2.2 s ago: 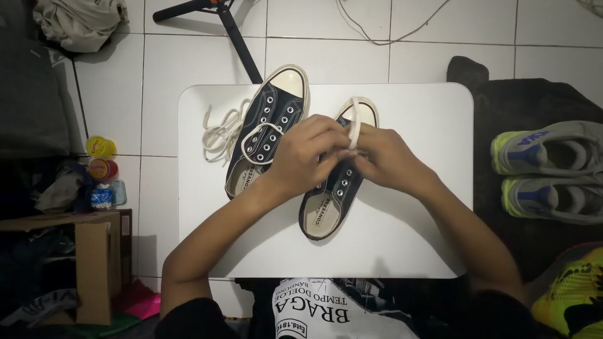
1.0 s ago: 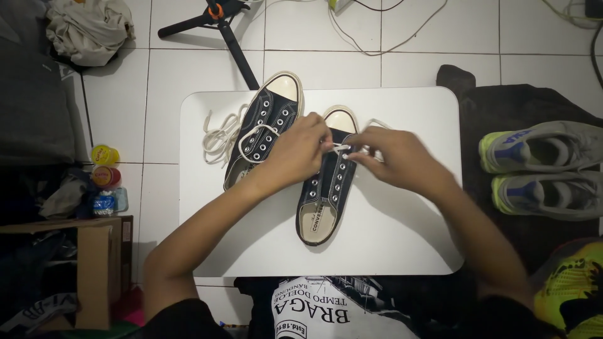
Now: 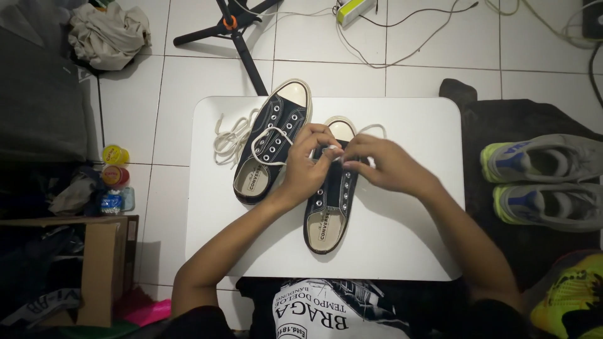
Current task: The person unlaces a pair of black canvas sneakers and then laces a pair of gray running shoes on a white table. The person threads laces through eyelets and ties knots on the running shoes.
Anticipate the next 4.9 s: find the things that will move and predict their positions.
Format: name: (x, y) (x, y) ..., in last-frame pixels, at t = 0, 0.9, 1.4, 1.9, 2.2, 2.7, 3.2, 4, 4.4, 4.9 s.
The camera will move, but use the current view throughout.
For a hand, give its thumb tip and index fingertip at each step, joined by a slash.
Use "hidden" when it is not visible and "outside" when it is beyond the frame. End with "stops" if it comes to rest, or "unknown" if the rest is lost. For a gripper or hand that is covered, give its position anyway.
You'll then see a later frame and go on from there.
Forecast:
white shoelaces: (337, 153) (335, 137) (330, 153) (317, 149) (316, 148) (322, 139) (313, 163) (337, 166) (354, 166) (349, 163)
left hand: (340, 150)/(338, 146) (340, 147)/(340, 143) (347, 162)/(341, 159) (337, 149)/(323, 156) (337, 152)/(335, 149) (328, 147)/(325, 141) (326, 185)/(323, 173) (332, 176)/(328, 163) (349, 170)/(343, 166) (344, 171)/(339, 165)
right hand: (345, 167)/(343, 157) (352, 156)/(350, 137) (348, 150)/(345, 144) (341, 159)/(344, 154) (340, 151)/(348, 146) (344, 152)/(346, 132) (349, 158)/(347, 151) (349, 165)/(352, 159) (361, 157)/(357, 153) (353, 164)/(355, 156)

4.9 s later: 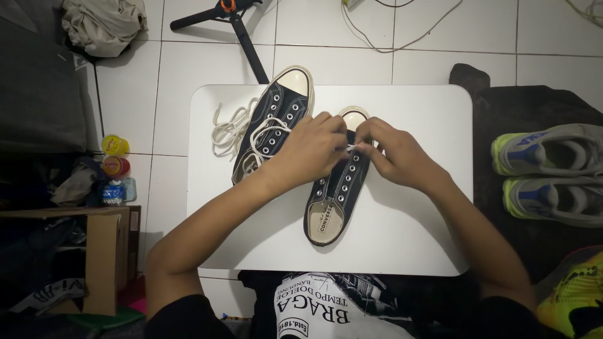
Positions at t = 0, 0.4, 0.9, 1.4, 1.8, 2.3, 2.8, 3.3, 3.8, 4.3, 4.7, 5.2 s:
white shoelaces: (351, 148) (361, 141) (360, 138) (392, 136) (398, 129) (388, 127) (397, 150) (364, 141) (331, 135) (328, 146) (322, 131) (319, 154)
left hand: (346, 157)/(341, 149) (364, 148)/(351, 129) (355, 136)/(355, 128) (352, 132)/(352, 126) (350, 148)/(348, 143) (358, 165)/(355, 113) (331, 143)/(340, 125) (320, 140)/(322, 134) (341, 149)/(331, 121) (334, 133)/(328, 126) (326, 134)/(325, 125) (329, 139)/(322, 134)
right hand: (356, 149)/(357, 141) (354, 147)/(351, 138) (340, 155)/(340, 143) (351, 157)/(344, 135) (370, 139)/(366, 134) (360, 140)/(355, 136) (394, 172)/(388, 158) (363, 148)/(360, 134) (344, 135)/(331, 126) (336, 143)/(327, 131) (340, 136)/(336, 126) (344, 133)/(337, 123)

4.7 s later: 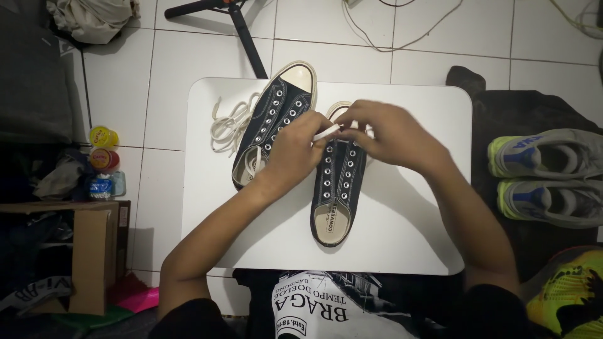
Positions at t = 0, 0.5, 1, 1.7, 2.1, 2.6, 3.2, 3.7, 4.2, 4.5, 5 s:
white shoelaces: (328, 133) (324, 156) (327, 155) (323, 162) (327, 151) (340, 156) (334, 165) (331, 164) (322, 160) (312, 162) (279, 178)
left hand: (332, 136)/(331, 126) (335, 141)/(328, 136) (332, 142)/(331, 134) (323, 140)/(322, 133) (317, 133)/(317, 131) (331, 141)/(331, 138) (337, 146)/(337, 136) (339, 146)/(323, 122) (323, 128)/(321, 122) (305, 148)/(310, 137) (290, 162)/(293, 150)
right hand: (346, 138)/(343, 128) (351, 135)/(344, 125) (344, 139)/(335, 129) (329, 145)/(327, 133) (341, 144)/(330, 125) (351, 131)/(342, 125) (346, 135)/(338, 128) (343, 138)/(331, 130) (335, 145)/(328, 135) (364, 151)/(363, 146) (285, 182)/(271, 155)

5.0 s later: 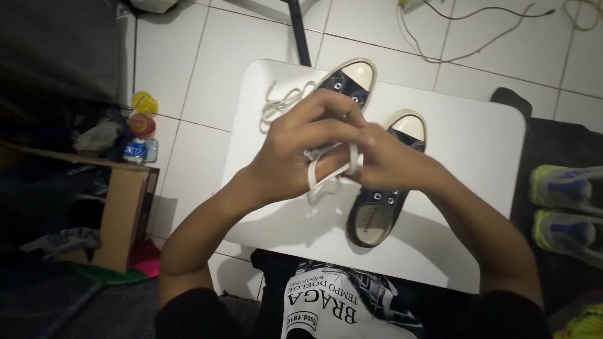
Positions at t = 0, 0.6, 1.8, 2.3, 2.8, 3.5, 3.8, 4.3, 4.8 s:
black canvas sneaker: (339, 94) (339, 94) (346, 126) (326, 136) stops
black canvas sneaker: (386, 184) (386, 184) (400, 177) (387, 176) (371, 183) stops
white shoelaces: (332, 168) (286, 157) (309, 149) (288, 149) (308, 127) (318, 134) (325, 118) (277, 104) (288, 107)
left hand: (352, 152)/(361, 140) (254, 156)/(276, 144) (318, 142)/(323, 122) (286, 132)/(292, 122) (262, 127)/(263, 120) (302, 163)/(302, 156) (301, 169)/(310, 165) (294, 128)/(272, 104) (275, 106)/(274, 95)
right hand: (332, 173)/(321, 145) (340, 169)/(321, 126) (378, 214)/(374, 182) (388, 192)/(369, 171) (357, 117)/(349, 110) (316, 101)/(312, 102) (338, 83)/(329, 74) (302, 116)/(288, 109) (308, 111)/(300, 92)

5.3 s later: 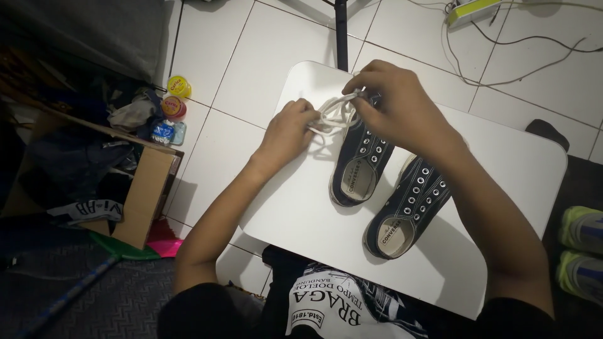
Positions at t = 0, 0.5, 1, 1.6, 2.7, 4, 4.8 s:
black canvas sneaker: (366, 149) (366, 149) (366, 149) (366, 149) (308, 104) (304, 114) (304, 114)
black canvas sneaker: (413, 200) (413, 200) (413, 200) (413, 200) (413, 200) (360, 124) (358, 111)
white shoelaces: (334, 115) (338, 99) (349, 95) (422, 115) (430, 121) (398, 124) (415, 118)
left hand: (314, 129)/(320, 116) (336, 101)/(340, 77) (322, 91)/(327, 86) (398, 111)/(410, 94) (279, 124)/(283, 94) (335, 144)/(337, 117) (335, 135)/(354, 98)
right hand: (357, 102)/(347, 93) (335, 110)/(331, 91) (357, 105)/(361, 73) (426, 111)/(415, 102) (446, 121)/(438, 113) (397, 106)/(387, 98) (447, 124)/(424, 106)

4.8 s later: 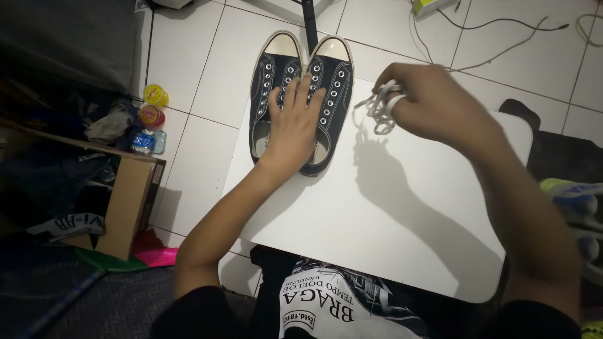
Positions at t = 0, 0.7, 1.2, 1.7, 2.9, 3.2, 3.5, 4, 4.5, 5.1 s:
black canvas sneaker: (326, 104) (328, 94) (341, 124) stops
white shoelaces: (381, 105) (359, 124) (386, 134) stops
gray running shoe: (575, 200) (575, 200) (575, 200) (575, 200) outside outside outside outside (598, 186) (521, 213)
gray running shoe: (588, 247) (588, 247) (588, 247) (588, 247) outside outside outside outside (563, 161) outside
left hand: (304, 128)/(318, 90) (341, 155)/(350, 134) (427, 183)/(441, 176) (574, 239)/(590, 238) outside outside (599, 248)/outside (565, 240)/outside (495, 232)/(511, 218) (430, 263)/(450, 257)
right hand: (404, 107)/(383, 91) (370, 140)/(354, 111) (448, 171)/(450, 143) (592, 249)/outside outside outside outside outside (544, 235)/(559, 208) (466, 233)/(479, 199)

